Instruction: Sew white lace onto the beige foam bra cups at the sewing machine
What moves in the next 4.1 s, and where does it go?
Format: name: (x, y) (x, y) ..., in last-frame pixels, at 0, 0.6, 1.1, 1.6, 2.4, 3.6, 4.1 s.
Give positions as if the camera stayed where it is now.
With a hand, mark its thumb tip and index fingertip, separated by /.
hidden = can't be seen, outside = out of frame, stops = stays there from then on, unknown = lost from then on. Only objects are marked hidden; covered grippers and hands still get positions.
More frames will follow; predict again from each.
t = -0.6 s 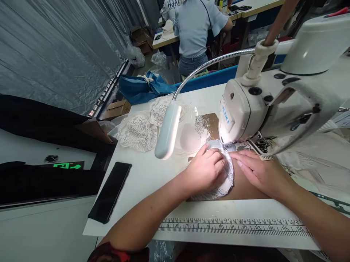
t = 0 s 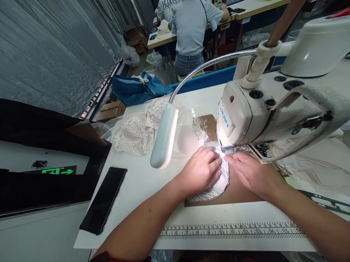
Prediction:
foam bra cup with white lace: (211, 178) (210, 173) (211, 167) (210, 160) (207, 155) (207, 152) (206, 152)
left hand: (223, 171)/(224, 162) (221, 168)/(227, 161) (218, 166)/(224, 158) (219, 162)/(221, 152) (216, 164)/(209, 171) (220, 171)/(223, 158) (218, 175)/(223, 168)
right hand: (238, 165)/(224, 159) (237, 164)/(226, 161) (237, 165)/(223, 159) (236, 164)/(221, 157) (238, 164)/(225, 159) (241, 163)/(226, 156) (243, 175)/(224, 174)

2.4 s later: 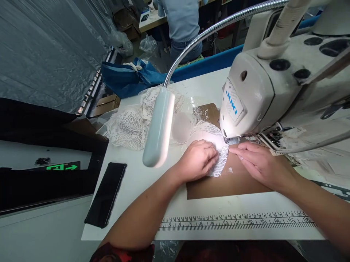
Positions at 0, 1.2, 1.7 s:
left hand: (219, 156)/(212, 163) (223, 163)/(226, 149) (221, 168)/(226, 159)
right hand: (242, 155)/(228, 150) (246, 154)/(229, 147) (247, 166)/(227, 166)

